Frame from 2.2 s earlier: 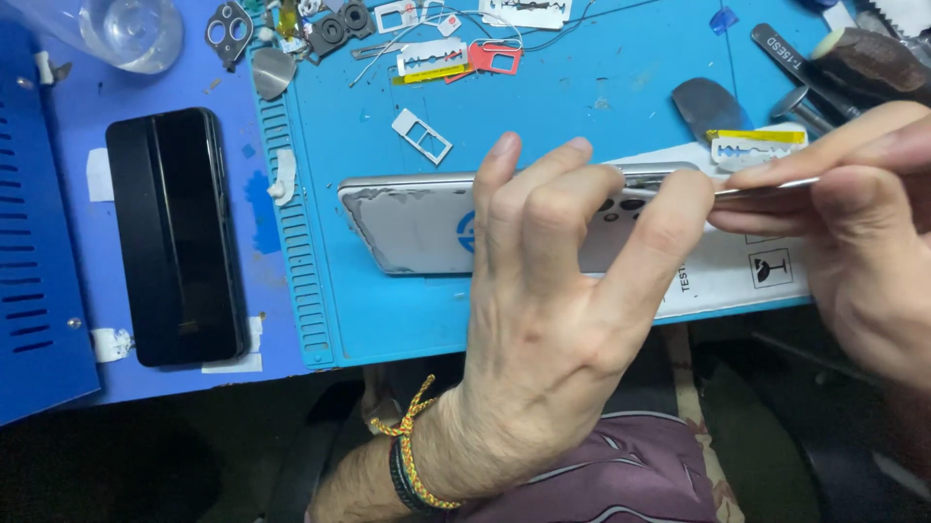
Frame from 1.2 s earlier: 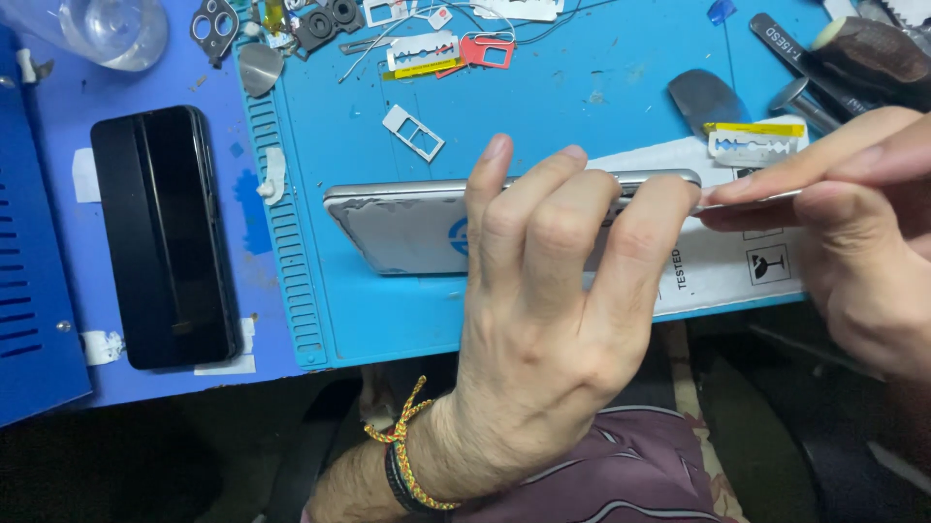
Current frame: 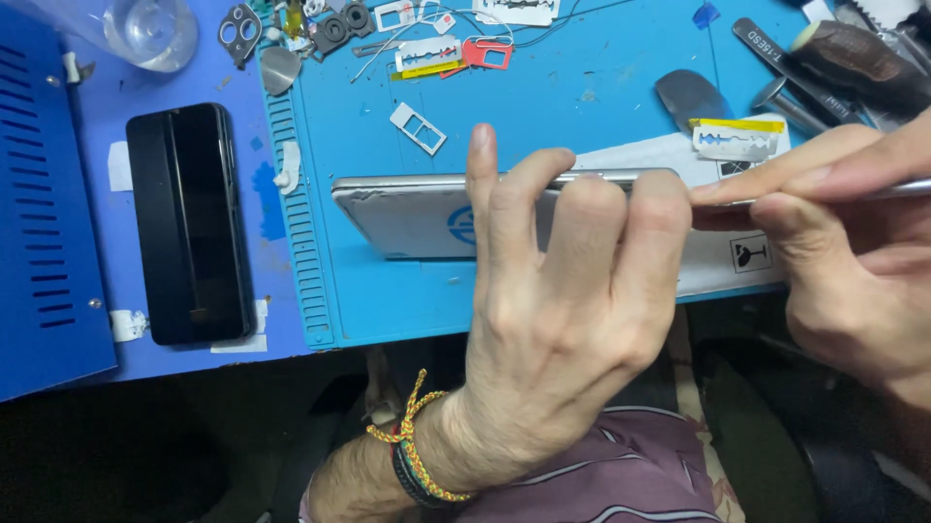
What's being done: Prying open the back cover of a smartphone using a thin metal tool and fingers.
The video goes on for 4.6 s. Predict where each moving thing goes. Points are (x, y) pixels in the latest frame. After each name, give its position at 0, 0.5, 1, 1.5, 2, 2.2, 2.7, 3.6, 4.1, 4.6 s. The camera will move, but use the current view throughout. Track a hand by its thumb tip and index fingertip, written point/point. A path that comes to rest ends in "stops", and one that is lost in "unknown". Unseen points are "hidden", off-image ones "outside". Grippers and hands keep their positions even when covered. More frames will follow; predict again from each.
silver smartphone body: (512, 211) (506, 200) (496, 192) (501, 194) (502, 189) (504, 191) (500, 202) (511, 183) stops
white phone back cover: (512, 221) (506, 210) (494, 221) (497, 231) (498, 237) (502, 246) (498, 270) (496, 235) (506, 213) (498, 224)
thin metal pry tool: (807, 199) (783, 189) (731, 187) (735, 192) (737, 180) (737, 182) (732, 200) (750, 174) (766, 129) (674, 212)
left hand: (633, 189)/(655, 186) (637, 259)/(604, 161) (576, 183)/(602, 178) (585, 194)/(605, 197) (595, 216)/(612, 218) (593, 225)/(614, 226) (601, 266)/(608, 264) (596, 186)/(614, 193) (568, 140)/(587, 165) (589, 164)/(591, 184)
right hand: (760, 177)/(726, 193) (760, 159)/(744, 178) (773, 167)/(793, 149) (771, 175)/(790, 171) (773, 180)/(786, 175) (773, 183)/(732, 201) (801, 197)/(722, 226) (796, 165)/(728, 186) (796, 166)/(773, 96) (628, 256)/(661, 158)

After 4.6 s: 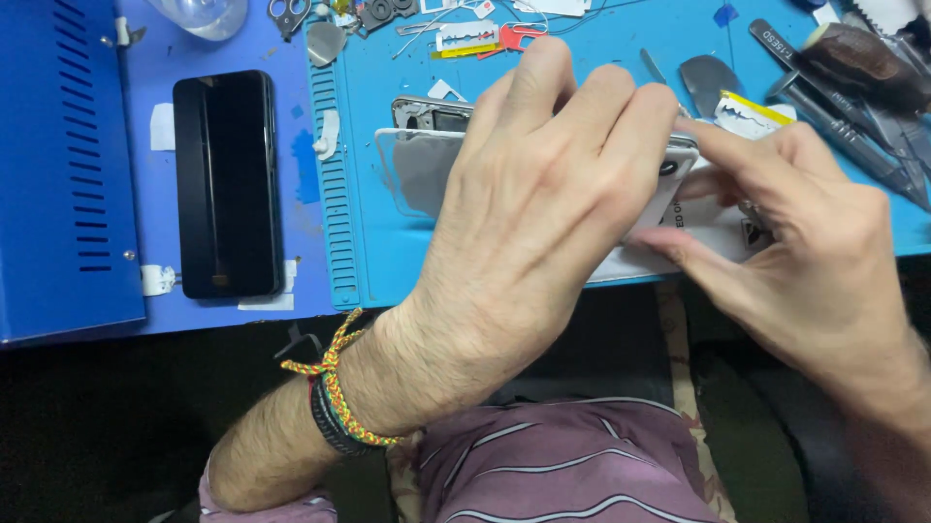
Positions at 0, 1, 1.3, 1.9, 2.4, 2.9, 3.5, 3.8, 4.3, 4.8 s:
silver smartphone body: (545, 160) (636, 158) (609, 149) (608, 179) (510, 194) (514, 179) (522, 176) stops
white phone back cover: (535, 186) (598, 183) (583, 163) (589, 195) (500, 237) (500, 214) (504, 213) (510, 210) stops
thin metal pry tool: (698, 150) (698, 150) (698, 150) (698, 150) (698, 150) (714, 179) (705, 171) stops
dark flexible pry card: (710, 84) (710, 84) (710, 84) (710, 84) (710, 84) (710, 84) (727, 37) (736, 12) (713, 157) (696, 169)
left hand: (623, 132)/(625, 148) (674, 153)/(578, 77) (713, 303)/(569, 63) (770, 429)/(684, 112) (613, 152)/(612, 213) (620, 140)/(618, 193) (629, 139)/(619, 179) (614, 155)/(622, 174) (636, 168)/(632, 166) (624, 168)/(628, 167)
right hand: (644, 234)/(681, 140) (599, 304)/outside (608, 289)/outside (670, 299)/(632, 90) (752, 145)/(790, 86) (734, 185)/(743, 164) (724, 92)/(764, 133) (790, 79)/(822, 27) (718, 160)/(727, 166) (713, 157)/(713, 162)

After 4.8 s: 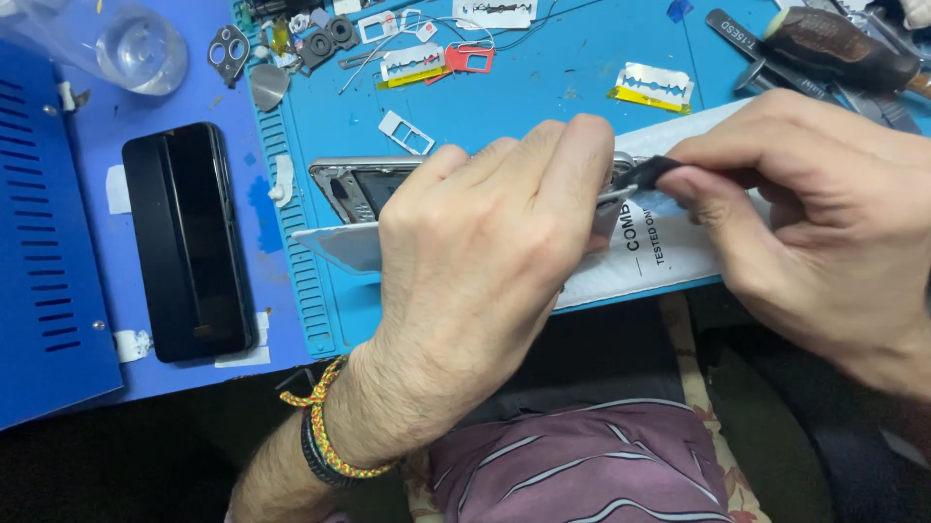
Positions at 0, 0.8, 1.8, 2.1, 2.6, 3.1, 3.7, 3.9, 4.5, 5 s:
dark flexible pry card: (647, 174) (641, 182) (661, 201) (655, 204) (656, 214) (652, 202) (657, 200) (650, 214) (641, 222) (719, 185)
left hand: (574, 179)/(571, 182) (544, 136)/(568, 189) (563, 158)/(580, 195) (567, 151)/(584, 190) (565, 149)/(580, 193) (569, 143)/(582, 190) (566, 143)/(579, 195) (557, 148)/(575, 196) (562, 158)/(571, 209) (566, 149)/(578, 203)
right hand: (667, 158)/(668, 163) (669, 161)/(655, 170) (666, 198)/(654, 198) (657, 196)/(639, 199) (666, 203)/(644, 206) (668, 188)/(640, 197) (663, 197)/(641, 201) (660, 207)/(651, 210) (650, 218)/(641, 219) (706, 205)/(705, 157)

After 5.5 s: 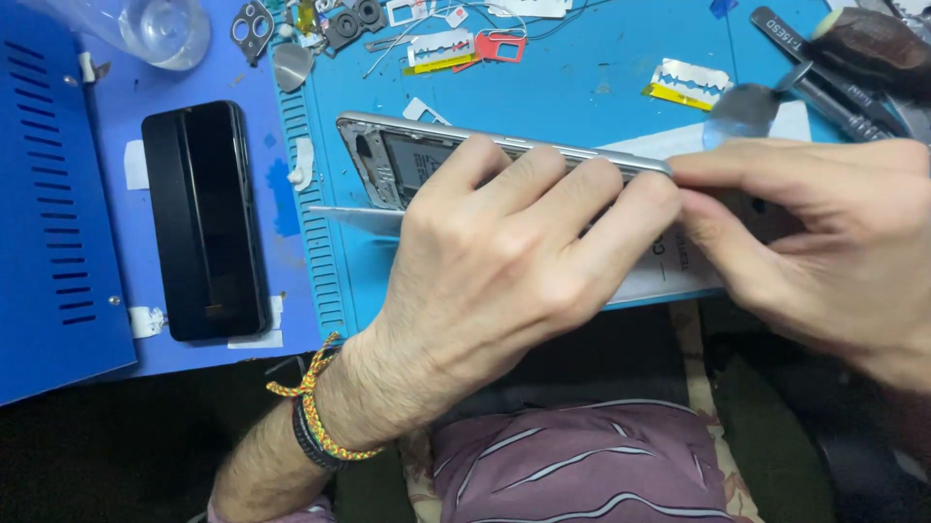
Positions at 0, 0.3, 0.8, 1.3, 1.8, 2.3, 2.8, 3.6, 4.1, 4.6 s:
silver smartphone body: (505, 174) (511, 166) (502, 188) (506, 190) (524, 181) (549, 173) (552, 188) (525, 178) (528, 164) (528, 164)
white phone back cover: (487, 234) (478, 241) (485, 276) (480, 285) (477, 280) (479, 276) (482, 296) (495, 299) stops
left hand: (638, 164)/(616, 218) (637, 192)/(601, 244) (605, 277)/(601, 282) (578, 293)/(577, 307) (565, 294)/(557, 318) (552, 302)/(552, 304) (565, 321)/(562, 319) (532, 345)/(545, 322) (520, 363)/(545, 322) (527, 368)/(545, 331)
right hand: (672, 178)/(658, 167) (656, 184)/(671, 177) (649, 220)/(666, 192) (681, 227)/(681, 199) (706, 213)/(693, 201) (754, 214)/(742, 233) (708, 228)/(698, 233) (689, 178)/(687, 122) (709, 239)/(696, 206) (669, 293)/(627, 270)

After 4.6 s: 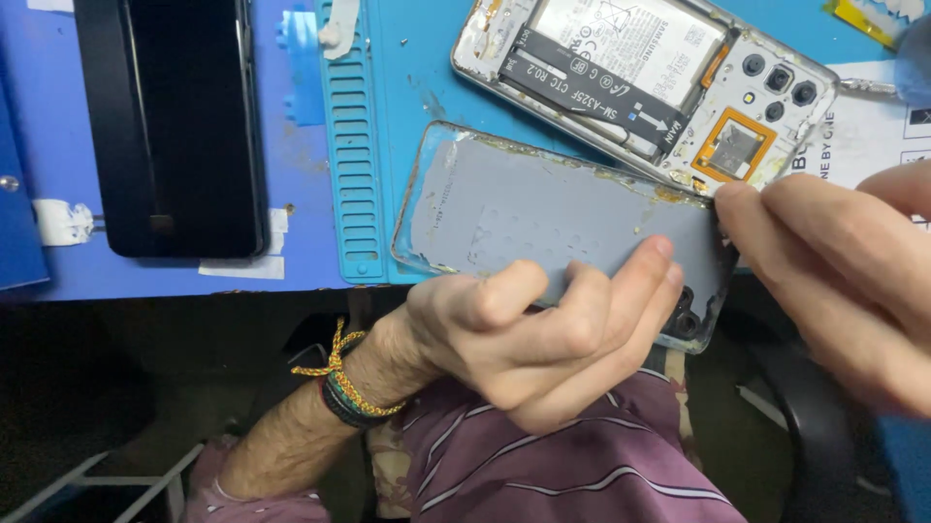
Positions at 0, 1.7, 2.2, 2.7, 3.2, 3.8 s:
thin metal pry tool: (876, 87) (876, 87) (876, 87) (922, 70) outside outside
left hand: (659, 320)/(663, 278) (694, 387)/(668, 335) (596, 414)/(552, 365) (591, 420)/(567, 353) (593, 373)/(560, 340) (592, 350)/(597, 184)

